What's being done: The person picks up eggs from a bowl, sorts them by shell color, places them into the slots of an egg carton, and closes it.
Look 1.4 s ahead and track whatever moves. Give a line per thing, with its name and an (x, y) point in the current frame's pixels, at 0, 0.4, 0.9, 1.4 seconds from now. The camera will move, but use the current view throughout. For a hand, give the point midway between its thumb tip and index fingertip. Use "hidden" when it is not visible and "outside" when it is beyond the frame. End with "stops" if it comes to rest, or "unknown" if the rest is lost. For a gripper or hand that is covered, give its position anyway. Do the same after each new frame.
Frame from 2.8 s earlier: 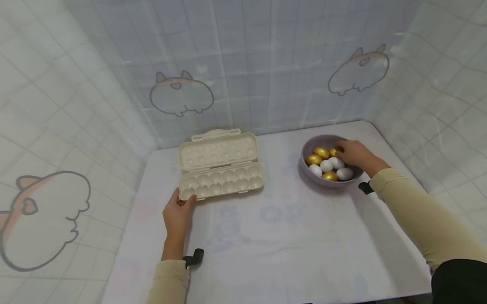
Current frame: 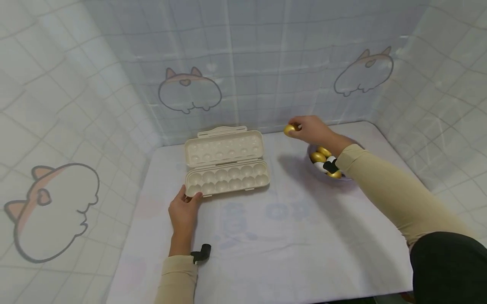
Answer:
gold egg: (290, 130) (279, 130) (268, 132) (254, 135)
right hand: (283, 129) (273, 129) (262, 132) (248, 136)

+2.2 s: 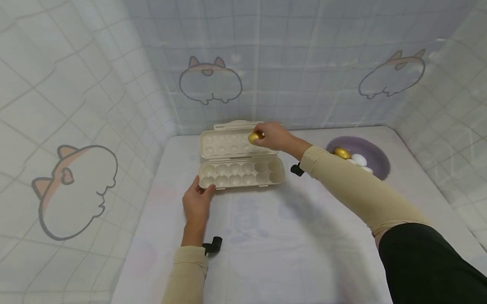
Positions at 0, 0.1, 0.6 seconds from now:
right hand: (247, 138) (245, 138) (237, 139)

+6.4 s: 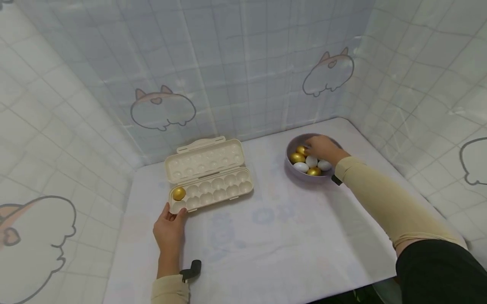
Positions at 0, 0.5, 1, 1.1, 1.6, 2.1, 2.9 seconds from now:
gold egg: (302, 150) (301, 151) (301, 150) (301, 150) (301, 148) (303, 140) (291, 134)
right hand: (299, 148) (298, 150) (297, 149) (297, 150) (297, 148) (299, 140) (286, 134)

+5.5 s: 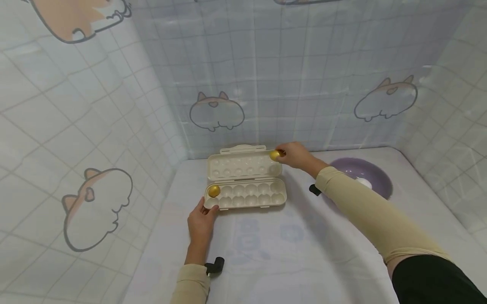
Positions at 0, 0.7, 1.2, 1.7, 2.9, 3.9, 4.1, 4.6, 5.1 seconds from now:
gold egg: (275, 155) (266, 158) (260, 162) (254, 164) (236, 174) (230, 186) (229, 187) (225, 190) (225, 190)
right hand: (270, 155) (260, 158) (253, 162) (247, 165) (229, 176) (222, 188) stops

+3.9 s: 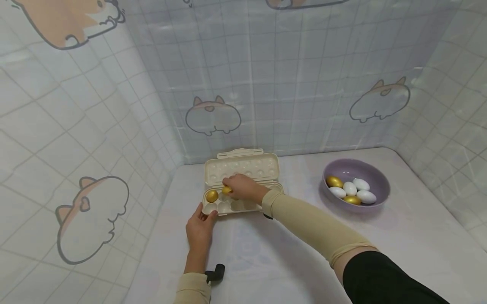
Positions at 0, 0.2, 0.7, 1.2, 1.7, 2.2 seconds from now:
right hand: (220, 192) (219, 193) (217, 193) (218, 192) (235, 178) (259, 169)

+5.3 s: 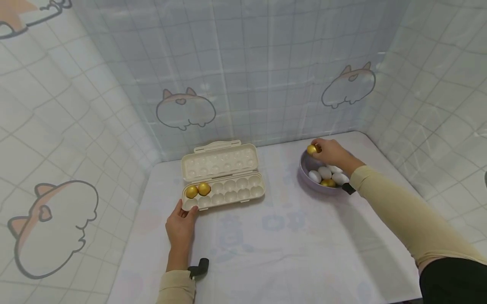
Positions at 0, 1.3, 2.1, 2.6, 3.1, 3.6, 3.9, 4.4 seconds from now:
gold egg: (312, 149) (273, 147) (259, 150) (252, 152) (242, 158) (231, 164) (228, 168) (221, 179)
right hand: (307, 150) (267, 148) (253, 151) (246, 154) (236, 160) (225, 166) (221, 171) (214, 182)

